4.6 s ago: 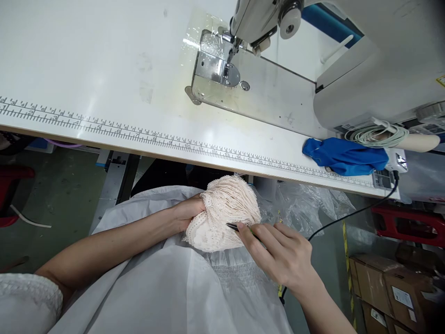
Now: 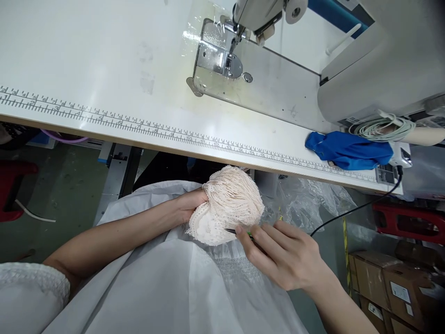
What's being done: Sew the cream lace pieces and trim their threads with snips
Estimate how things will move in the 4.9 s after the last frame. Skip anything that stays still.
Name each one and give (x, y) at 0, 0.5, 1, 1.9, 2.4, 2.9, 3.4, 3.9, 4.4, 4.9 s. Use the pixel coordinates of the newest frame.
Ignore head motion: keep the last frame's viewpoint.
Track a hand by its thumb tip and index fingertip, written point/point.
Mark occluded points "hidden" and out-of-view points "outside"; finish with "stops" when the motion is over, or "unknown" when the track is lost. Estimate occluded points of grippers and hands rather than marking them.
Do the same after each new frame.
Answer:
green and black thread snips: (243, 234) (247, 230) (243, 225) (238, 224) (241, 215) (252, 209) (241, 215) (241, 220) (252, 214) (238, 215)
right hand: (246, 236)/(245, 234) (250, 233)/(247, 230) (244, 229)/(239, 226) (241, 231)/(236, 226) (243, 216)/(241, 215) (253, 210)/(254, 207) (243, 214)/(243, 213) (245, 220)/(244, 219) (253, 213)/(254, 212) (241, 214)/(239, 212)

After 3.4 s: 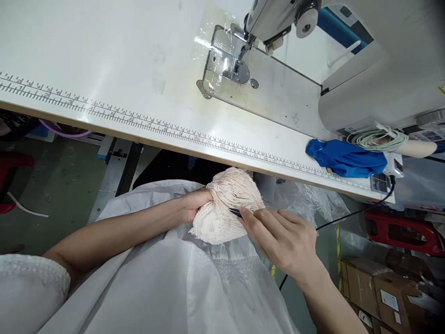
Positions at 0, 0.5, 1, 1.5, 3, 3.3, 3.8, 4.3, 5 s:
green and black thread snips: (243, 215) (244, 220) (255, 214) (240, 215) (256, 214) (249, 218) (247, 221) stops
right hand: (246, 215)/(245, 214) (247, 221)/(246, 220) (255, 214)/(257, 213) (243, 215)/(242, 213) (255, 215)/(258, 214) (251, 217)/(253, 218) (253, 221)/(249, 221) (249, 220)/(247, 218) (248, 219)/(248, 217)

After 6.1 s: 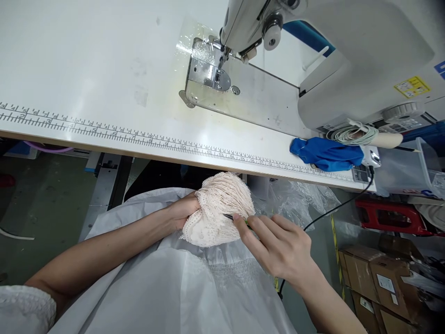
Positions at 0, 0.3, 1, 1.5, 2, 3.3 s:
left hand: (222, 205)/(226, 198) (222, 206)/(226, 199) (224, 205)/(227, 206) (225, 206)/(228, 205) (226, 213)/(229, 201) (227, 215)/(230, 202)
right hand: (247, 225)/(240, 219) (244, 223)/(237, 218) (239, 218)/(240, 218) (240, 218)/(240, 220) (237, 220)/(236, 220) (235, 218)/(235, 215)

